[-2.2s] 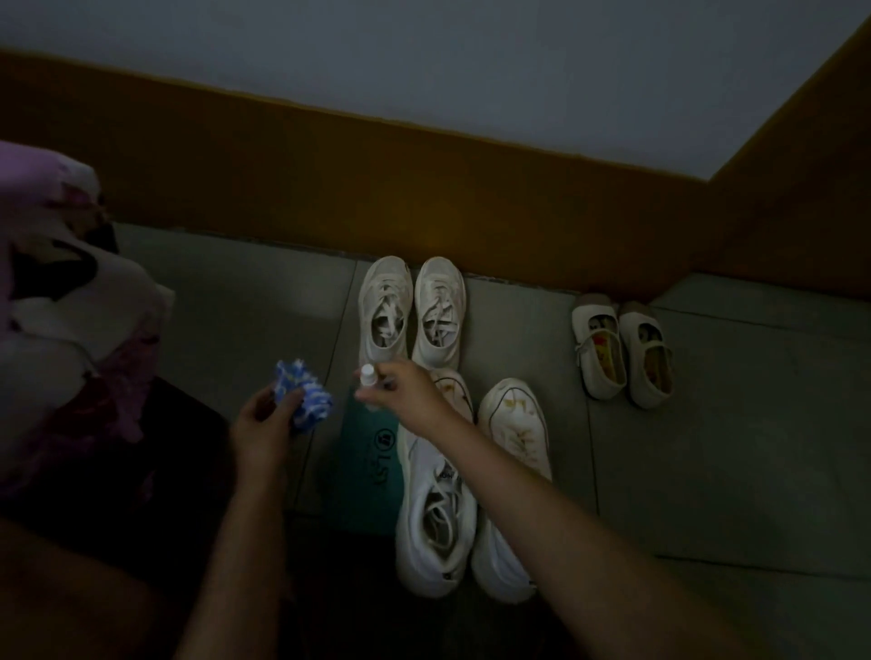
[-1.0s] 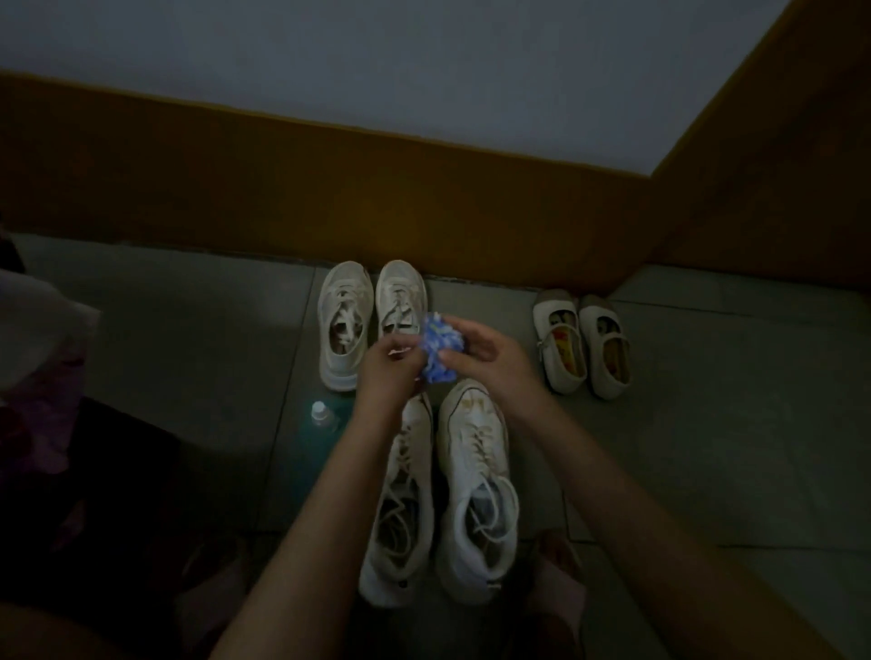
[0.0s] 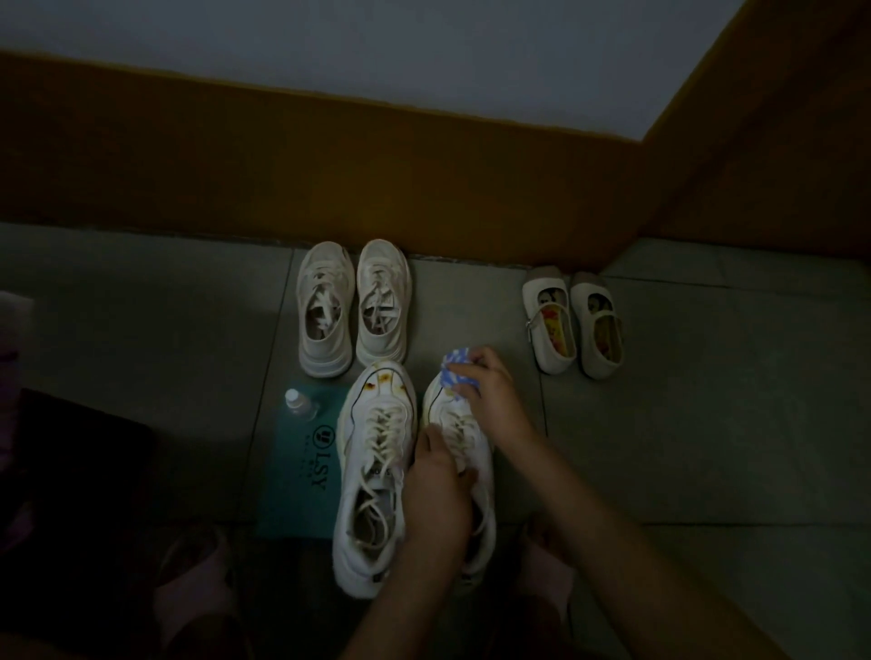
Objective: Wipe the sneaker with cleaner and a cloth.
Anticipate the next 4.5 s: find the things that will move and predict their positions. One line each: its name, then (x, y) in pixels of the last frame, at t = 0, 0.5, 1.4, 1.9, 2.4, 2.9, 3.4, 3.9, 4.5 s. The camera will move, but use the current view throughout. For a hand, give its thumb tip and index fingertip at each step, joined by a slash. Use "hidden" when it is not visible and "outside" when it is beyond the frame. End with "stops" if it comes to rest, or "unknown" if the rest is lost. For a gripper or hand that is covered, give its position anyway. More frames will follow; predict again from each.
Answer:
blue and white cloth: (457, 369) (498, 426) (485, 401) (487, 371) (489, 403) (505, 479) (498, 410) (501, 436) (511, 514)
right hand: (463, 385)/(460, 369) (497, 431)/(489, 412) (490, 423)/(474, 415) (481, 367)/(477, 353) (483, 409)/(477, 389) (496, 473)/(493, 457) (503, 402)/(500, 398) (488, 435)/(492, 415) (506, 506)/(496, 485)

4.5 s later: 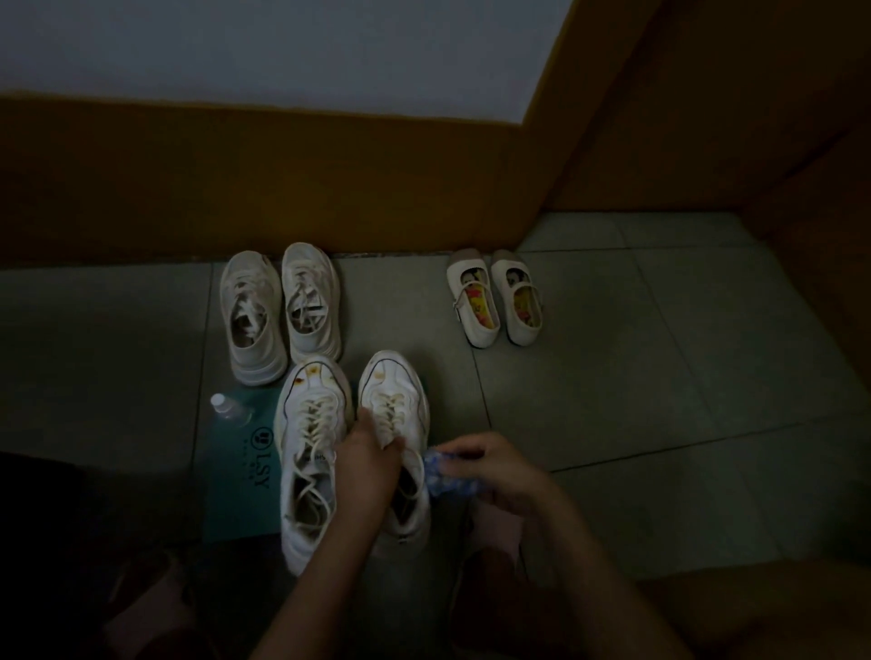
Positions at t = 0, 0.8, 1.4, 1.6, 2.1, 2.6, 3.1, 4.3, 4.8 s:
blue and white cloth: (448, 474) (417, 379) (442, 480) (446, 517) (415, 390) (312, 365) (383, 339) (381, 360) (398, 362)
white chunky sneaker with black trim: (396, 450) (395, 445) (395, 451) (395, 453) (394, 470) (393, 457) (406, 455) (412, 454) (417, 454)
left hand: (396, 433)/(361, 405) (391, 427)/(360, 403) (391, 429)/(367, 418) (397, 433)/(366, 414) (399, 372)/(409, 374) (303, 355)/(309, 350) (389, 342)/(385, 327) (370, 356)/(376, 351) (391, 360)/(398, 350)
right hand: (442, 467)/(433, 451) (409, 384)/(404, 369) (433, 475)/(428, 454) (438, 515)/(430, 501) (409, 396)/(411, 366) (347, 445)/(410, 392) (391, 445)/(424, 397) (415, 445)/(432, 403) (417, 442)/(439, 406)

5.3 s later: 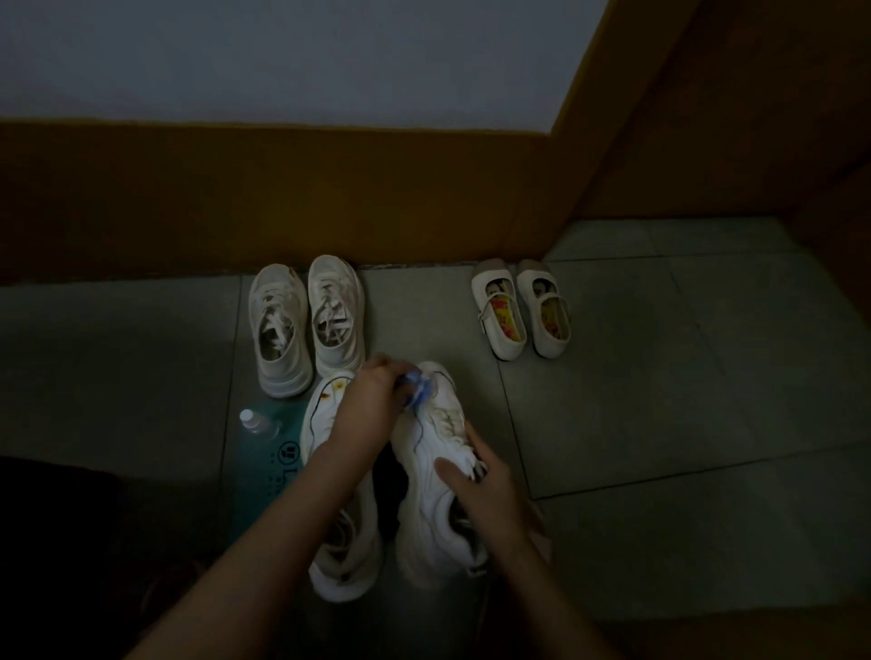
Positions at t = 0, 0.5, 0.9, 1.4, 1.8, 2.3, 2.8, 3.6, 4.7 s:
blue and white cloth: (415, 388) (414, 397) (397, 400) (411, 398) (395, 388) (418, 372) (427, 408) (444, 472) (452, 571)
left hand: (411, 383)/(412, 374) (398, 417)/(401, 409) (389, 403)/(393, 399) (402, 397)/(400, 402) (386, 380)/(390, 383) (413, 373)/(416, 370) (420, 407)/(423, 389) (441, 471)/(448, 463) (455, 570)/(461, 550)
right hand: (437, 459)/(458, 422) (421, 461)/(445, 420) (420, 463)/(446, 421) (422, 458)/(447, 417) (437, 464)/(457, 422) (445, 460)/(461, 425) (452, 461)/(465, 430) (458, 452)/(460, 440) (453, 455)/(459, 434)

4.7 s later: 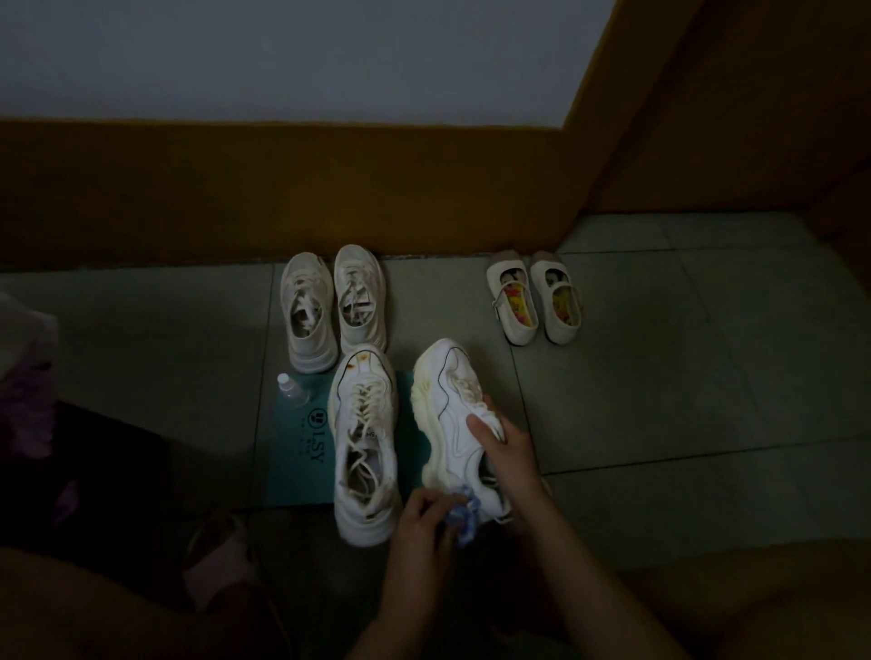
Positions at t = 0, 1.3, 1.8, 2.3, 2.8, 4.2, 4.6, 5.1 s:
blue and white cloth: (463, 514) (395, 392) (383, 341) (358, 348) (375, 370) (378, 333) (373, 346) (364, 352)
white chunky sneaker with black trim: (363, 445) (363, 445) (363, 434) (360, 441) (349, 444) (343, 448) stops
white chunky sneaker with black trim: (456, 434) (433, 440) stops
left hand: (465, 512)/(471, 499) (327, 376)/(368, 371) (397, 414)/(331, 393) (368, 421)/(338, 397) (349, 428)/(331, 408) (338, 430)/(324, 417) (344, 430)/(329, 414) (336, 430)/(325, 419)
right hand: (466, 419)/(471, 403) (382, 400)/(371, 362) (371, 341)/(374, 328) (351, 355)/(349, 344) (375, 378)/(369, 365) (371, 335)/(368, 326) (368, 344)/(368, 339) (364, 352)/(360, 349)

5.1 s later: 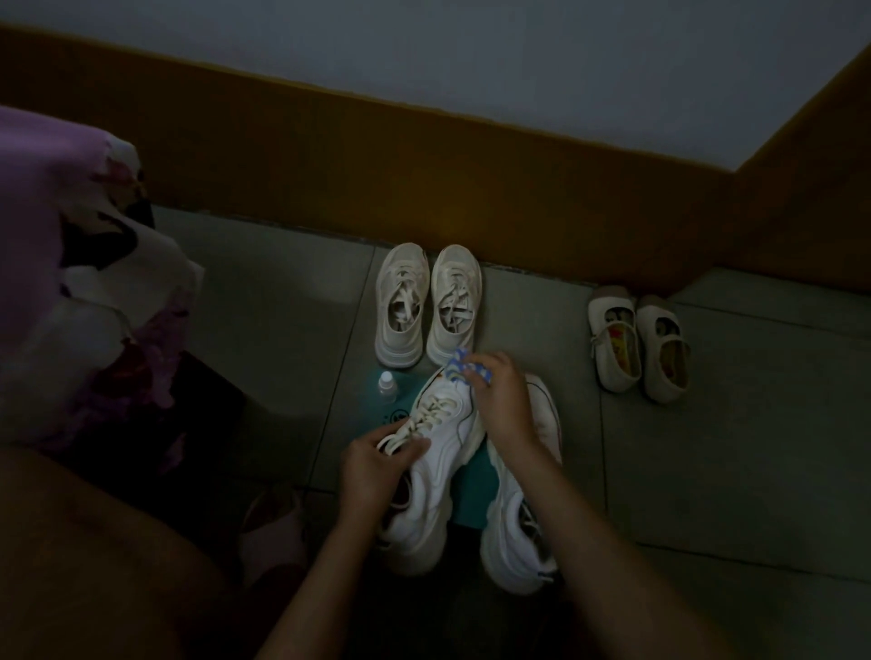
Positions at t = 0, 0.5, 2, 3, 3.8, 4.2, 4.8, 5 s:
blue and white cloth: (468, 367) (470, 426) (465, 515) (376, 384) (466, 368) (443, 388) (465, 352) (458, 372)
white chunky sneaker with black trim: (429, 465) (430, 464) (441, 462) (435, 470) (445, 467) stops
left hand: (427, 443)/(416, 427) (424, 444)/(414, 430) (444, 442)/(421, 421) (391, 375)/(369, 369) (464, 376)/(470, 360) (455, 402)/(457, 396) (460, 354)/(466, 342) (452, 380)/(459, 368)
right hand: (469, 367)/(463, 362) (463, 423)/(464, 410) (454, 499)/(447, 488) (416, 416)/(476, 380) (458, 444)/(485, 402) (455, 447)/(474, 401) stops

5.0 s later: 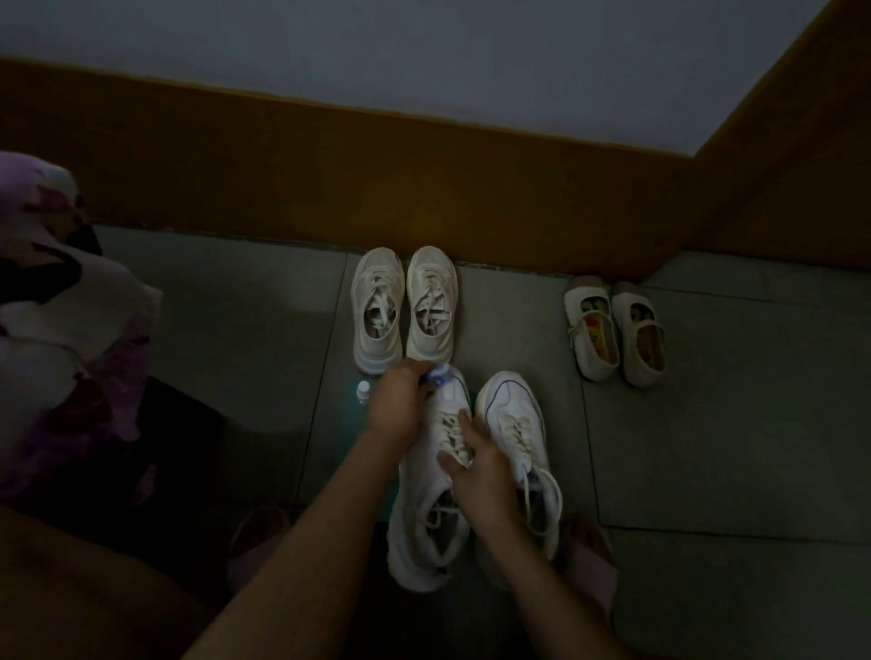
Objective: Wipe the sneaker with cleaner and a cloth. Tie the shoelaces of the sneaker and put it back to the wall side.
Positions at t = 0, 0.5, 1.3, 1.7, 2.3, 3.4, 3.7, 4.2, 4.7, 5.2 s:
blue and white cloth: (437, 376) (418, 438) (398, 539) (403, 577) (352, 489) (376, 504) (385, 510) stops
white chunky sneaker with black trim: (430, 478) (432, 476) (432, 475) (431, 478) (431, 483) (432, 499) (434, 503) (435, 505) (436, 508) (435, 499)
left hand: (432, 384)/(438, 371) (416, 444)/(423, 426) (408, 535)/(412, 531) (405, 569)/(407, 559) (362, 483)/(366, 481) (446, 446)/(456, 447) (444, 394)/(455, 404) (447, 391)/(445, 356) (463, 371)/(473, 376) (456, 407)/(462, 429)
right hand: (441, 451)/(459, 405) (442, 450)/(458, 408) (436, 449)/(457, 413) (435, 448)/(456, 411) (444, 444)/(459, 415) (475, 442)/(483, 472) (484, 393)/(502, 438) (486, 376)/(481, 403) (472, 384)/(492, 399) (519, 357)/(521, 364)

